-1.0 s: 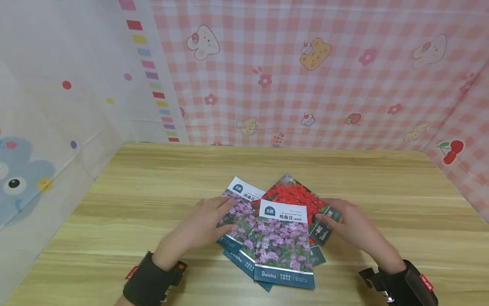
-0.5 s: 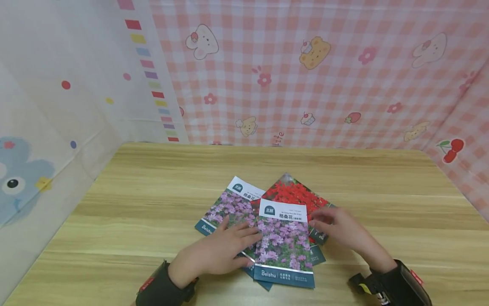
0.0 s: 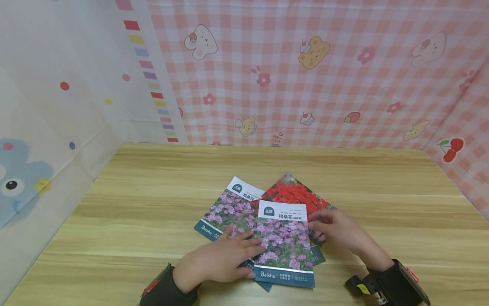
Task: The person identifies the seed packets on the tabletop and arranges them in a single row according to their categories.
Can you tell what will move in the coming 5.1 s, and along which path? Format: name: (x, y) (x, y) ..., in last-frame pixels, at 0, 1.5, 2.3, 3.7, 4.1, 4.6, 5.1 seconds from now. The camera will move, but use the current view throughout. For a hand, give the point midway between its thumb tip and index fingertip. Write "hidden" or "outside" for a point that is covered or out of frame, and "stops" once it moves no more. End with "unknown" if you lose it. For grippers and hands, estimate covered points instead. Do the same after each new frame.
purple flower seed packet: (283, 242) (284, 237) (280, 229) (265, 215) (245, 203) (204, 191) (180, 194)
left hand: (259, 257) (259, 238) (253, 221) (240, 203) (221, 193) (182, 183) (163, 188)
right hand: (303, 220) (303, 216) (303, 212) (293, 210) (282, 211) (257, 223) (234, 237)

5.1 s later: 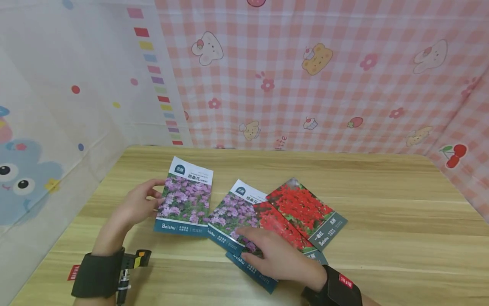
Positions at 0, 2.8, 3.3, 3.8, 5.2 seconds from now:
purple flower seed packet: (185, 196) hidden hidden hidden (153, 213)

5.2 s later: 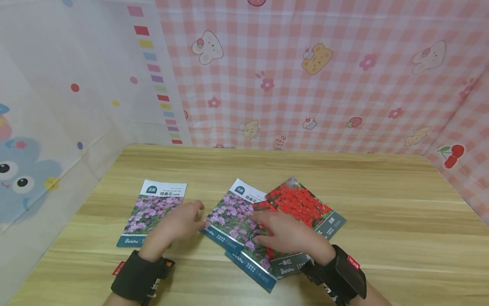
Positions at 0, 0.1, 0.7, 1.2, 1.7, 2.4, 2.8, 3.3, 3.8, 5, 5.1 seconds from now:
purple flower seed packet: (235, 215) (235, 215) (235, 214) (235, 213) (234, 213) (232, 211) (225, 202) (236, 196) (240, 190) (210, 194) (209, 196)
left hand: (207, 213) (208, 214) (211, 217) (210, 212) (210, 212) (208, 208) (201, 202) (209, 199) (212, 202) (187, 201) (185, 203)
right hand: (251, 224) (252, 227) (253, 233) (254, 233) (253, 234) (253, 234) (253, 231) (254, 214) (260, 205) (242, 215) (239, 219)

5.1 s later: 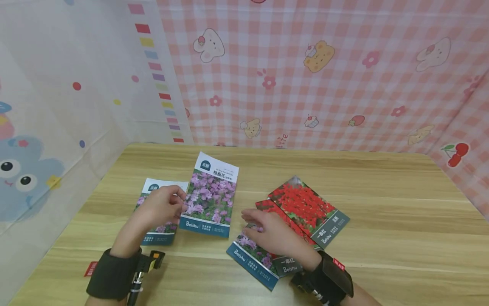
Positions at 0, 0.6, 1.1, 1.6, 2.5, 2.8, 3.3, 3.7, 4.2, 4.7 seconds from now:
purple flower seed packet: (210, 195) (204, 206) (203, 212) (204, 215) (204, 214) (205, 214) (205, 214) (205, 214) (206, 210) (206, 210)
left hand: (186, 201) (180, 210) (180, 218) (180, 219) (184, 215) (194, 216) (197, 219) (198, 218) (211, 209) (231, 217)
right hand: (241, 218) (225, 243) (218, 255) (219, 255) (219, 251) (219, 251) unknown

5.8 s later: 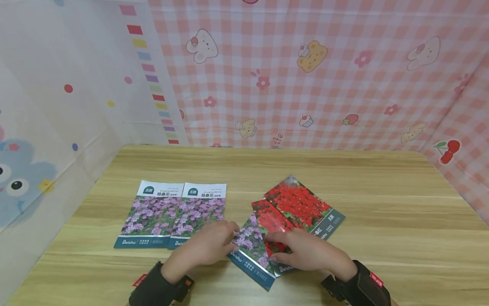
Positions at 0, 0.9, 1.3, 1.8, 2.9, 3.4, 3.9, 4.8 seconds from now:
purple flower seed packet: (254, 246) (257, 246) (257, 245) (258, 243) (253, 226) (253, 201) (258, 196) (255, 212)
red flower seed packet: (276, 224) (274, 223) (274, 223) (281, 221) (304, 207) (308, 209) stops
red flower seed packet: (303, 208) (301, 206) (301, 207) (306, 205) (333, 197) stops
left hand: (238, 236) (239, 235) (238, 234) (235, 232) (224, 217) (223, 207) (227, 208) (230, 221)
right hand: (265, 245) (266, 247) (266, 247) (270, 241) (291, 221) (280, 219) (270, 218) (272, 222)

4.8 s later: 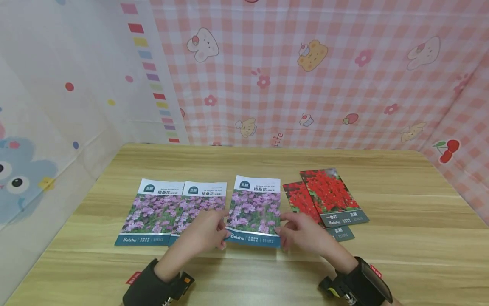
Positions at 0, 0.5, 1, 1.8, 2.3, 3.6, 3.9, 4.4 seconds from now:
left hand: (230, 219) (234, 230) (234, 233) (238, 249) (238, 248) (237, 248) (236, 245) (242, 236)
right hand: (272, 220) (270, 234) (271, 228) (271, 229) (269, 229) (266, 235) (266, 234) (273, 226)

